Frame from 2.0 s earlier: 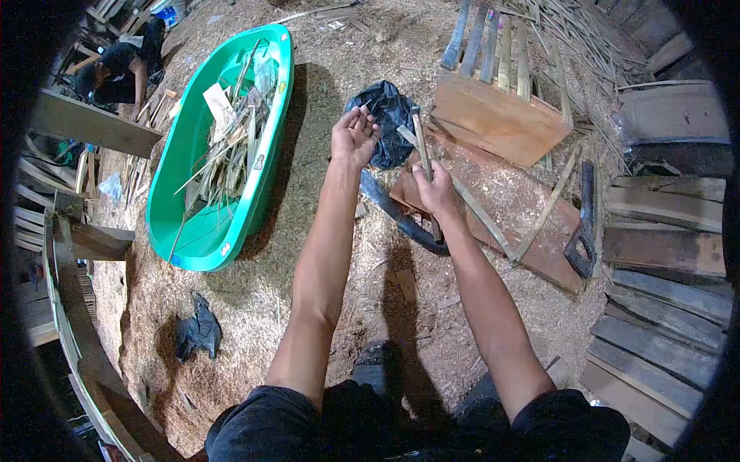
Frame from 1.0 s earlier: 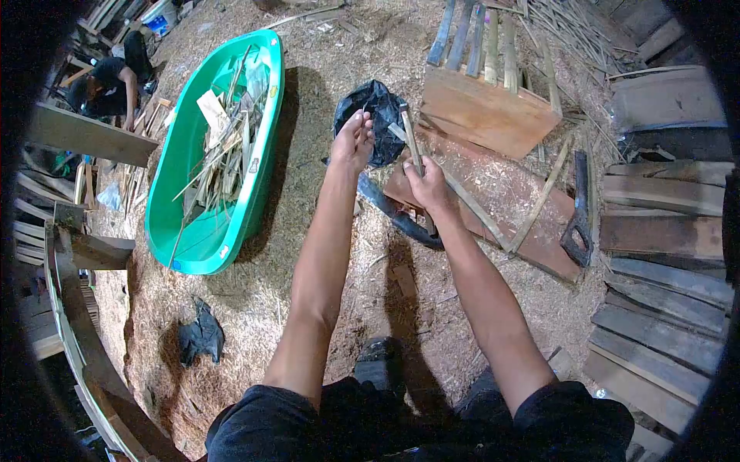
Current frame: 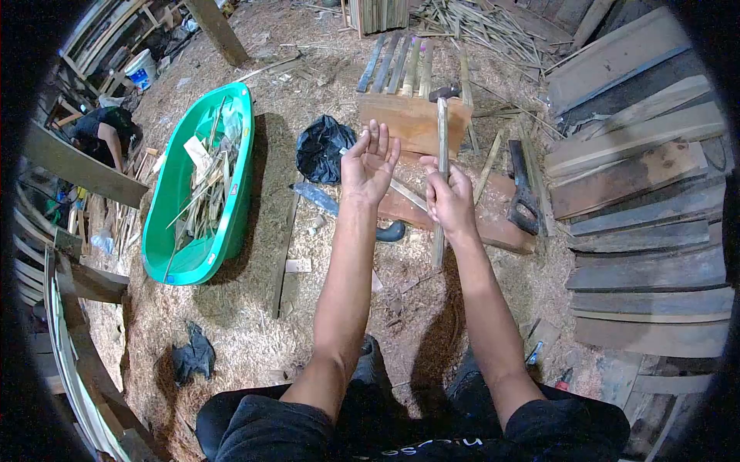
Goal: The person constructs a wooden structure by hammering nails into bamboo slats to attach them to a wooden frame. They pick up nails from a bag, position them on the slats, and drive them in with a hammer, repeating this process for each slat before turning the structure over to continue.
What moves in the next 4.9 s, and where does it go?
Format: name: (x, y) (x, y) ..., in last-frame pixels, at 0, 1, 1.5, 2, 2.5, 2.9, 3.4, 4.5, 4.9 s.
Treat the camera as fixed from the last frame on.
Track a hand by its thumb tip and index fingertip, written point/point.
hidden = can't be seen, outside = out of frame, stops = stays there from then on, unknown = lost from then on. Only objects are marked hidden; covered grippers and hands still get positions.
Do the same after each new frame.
hammer with wooden handle: (443, 159) (396, 202) stops
left hand: (363, 131)/(367, 125) (381, 194)/(378, 189) stops
right hand: (430, 166)/(422, 160) (403, 231)/(404, 228) stops

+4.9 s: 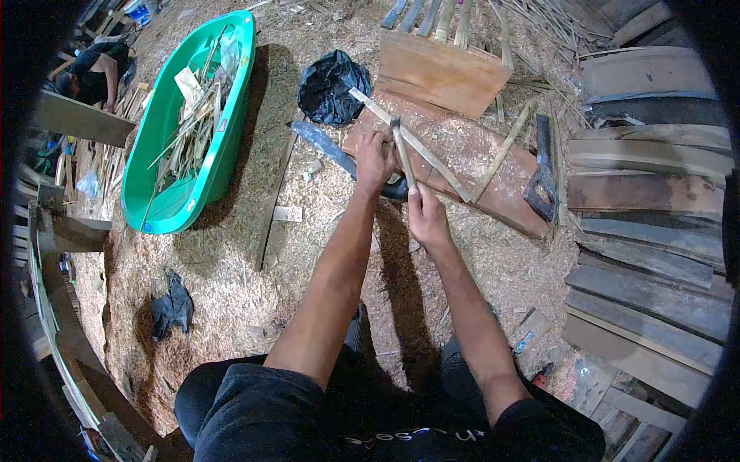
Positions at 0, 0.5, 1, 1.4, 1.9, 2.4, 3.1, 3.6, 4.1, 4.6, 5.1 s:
hammer with wooden handle: (404, 157) (403, 157) (404, 158) (406, 154) (421, 156) (501, 123) (531, 152) (524, 158) (534, 171) (492, 153) (476, 142)
long pale bamboo slat: (414, 141) (414, 141) (414, 141) (414, 141) (414, 141) (414, 141) (414, 141) (414, 141) (414, 141) (399, 130) (399, 130)
small metal nails: hidden hidden hidden hidden hidden (444, 149) (486, 151) (483, 150) hidden hidden hidden
left hand: (392, 147)/(389, 139) (392, 147)/(389, 140) (391, 147)/(389, 140) (390, 147)/(387, 138) (391, 146)/(387, 141) (442, 138)/(441, 133) (482, 149)/(481, 143) (480, 144)/(478, 140) (459, 189)/(467, 179) (448, 174)/(456, 165) (445, 176)/(453, 165)
right hand: (414, 187)/(413, 184) (412, 189)/(414, 181) (414, 190)/(414, 186) (413, 187)/(411, 184) (414, 189)/(421, 190) (458, 155)/(467, 157) (493, 153)/(503, 155) (494, 155)/(501, 156) (499, 174)/(510, 172) (473, 180)/(482, 178) (469, 176)/(477, 174)

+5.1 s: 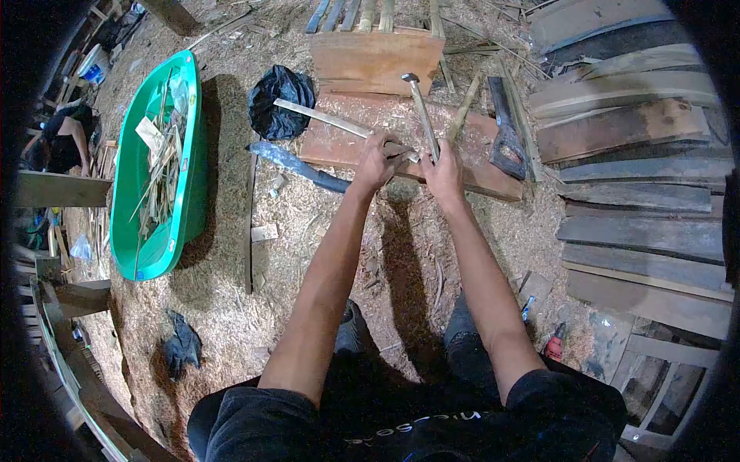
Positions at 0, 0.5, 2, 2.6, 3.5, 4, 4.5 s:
hammer with wooden handle: (424, 119) (415, 119) (424, 138) (426, 113) (403, 102) (398, 105) (388, 107)
long pale bamboo slat: (349, 127) (348, 126) (336, 122) (331, 120) stops
left hand: (402, 160)/(408, 147) (403, 161)/(406, 148) (400, 147)/(402, 140) (399, 140)/(396, 134) stops
right hand: (425, 154)/(433, 150) (421, 153)/(430, 141) (418, 172)/(424, 172) (411, 145)/(417, 144) (406, 129)/(412, 132) (404, 134)/(410, 132) (400, 131)/(405, 130)

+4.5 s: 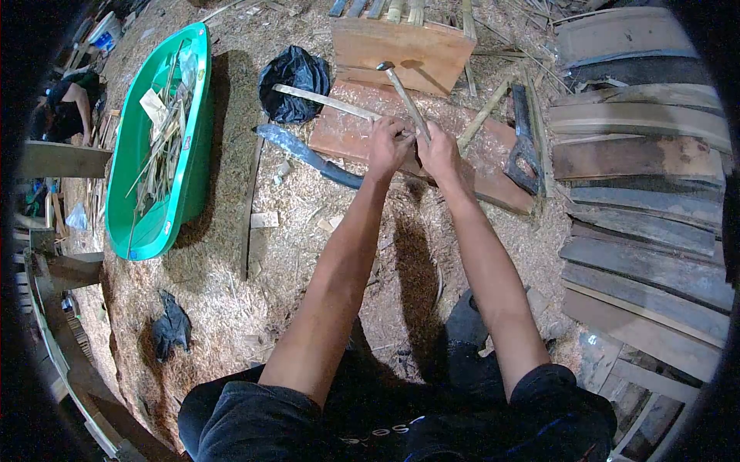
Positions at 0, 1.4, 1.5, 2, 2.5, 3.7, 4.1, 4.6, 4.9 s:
hammer with wooden handle: (408, 104) (430, 155) (430, 154) (433, 154) (431, 154) (437, 144) (474, 129) (426, 144) (425, 145)
long pale bamboo slat: (346, 107) (347, 105) (347, 105) (347, 105) (346, 104) (346, 109) (351, 120) (332, 182) (330, 182)
left hand: (415, 137)/(411, 129) (415, 139)/(412, 133) (415, 137)/(411, 131) (415, 139)/(411, 132) (414, 137)/(410, 130) (414, 128)/(414, 117) (433, 72)/(428, 61) (393, 132)/(388, 124) (392, 133)/(386, 127)
right hand: (418, 130)/(423, 130) (427, 190)/(431, 181) (428, 190)/(432, 180) (431, 190)/(435, 177) (430, 189)/(435, 174) (432, 185)/(441, 170) (455, 169)/(467, 149) (426, 182)/(438, 162) (425, 186)/(437, 165)

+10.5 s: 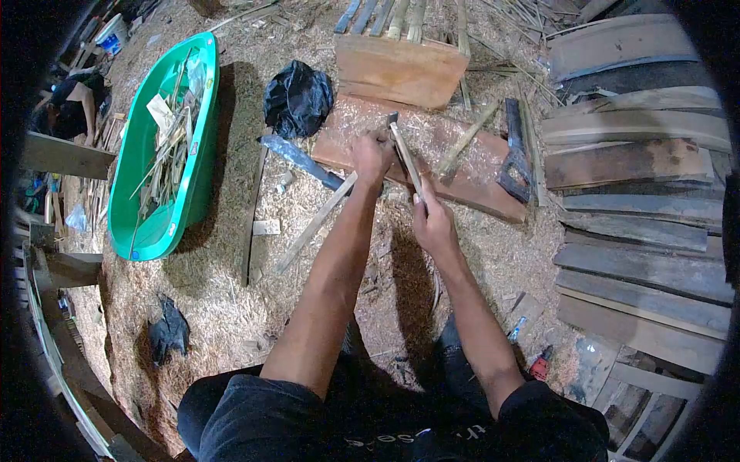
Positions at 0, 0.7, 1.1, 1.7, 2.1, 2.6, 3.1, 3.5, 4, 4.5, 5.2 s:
hammer with wooden handle: (407, 157) (411, 153) (413, 145) (410, 153) (413, 142) (413, 155) (466, 115) (469, 85) (518, 30) (516, 53) (507, 27)
long pale bamboo slat: (331, 203) (333, 202) (331, 203) (333, 202) (331, 203) (336, 205) (417, 117) (445, 56) (482, 39) (500, 68) (486, 51)
wooden frame with bamboo slats: (401, 53) (401, 53) (401, 53) (401, 53) (401, 53) (401, 53) (401, 53) (401, 53) (401, 53) (404, 48) (391, 79)
left hand: (390, 142)/(386, 139) (389, 141)/(384, 136) (388, 146)/(384, 142) (388, 141)/(384, 137) (387, 146)/(384, 141) (389, 145)/(381, 138) (410, 122)/(415, 125) (427, 51)/(442, 58) (439, 10)/outside (410, 62)/(406, 34) (402, 112)/(400, 77)
right hand: (420, 203)/(426, 176) (420, 194)/(429, 173) (421, 196)/(429, 169) (420, 197)/(429, 172) (421, 192)/(429, 170) (422, 193)/(428, 173) (450, 143)/(449, 152) (461, 83)/(445, 113) (490, 40)/(491, 46) (501, 69)/(502, 72) (493, 50)/(487, 58)

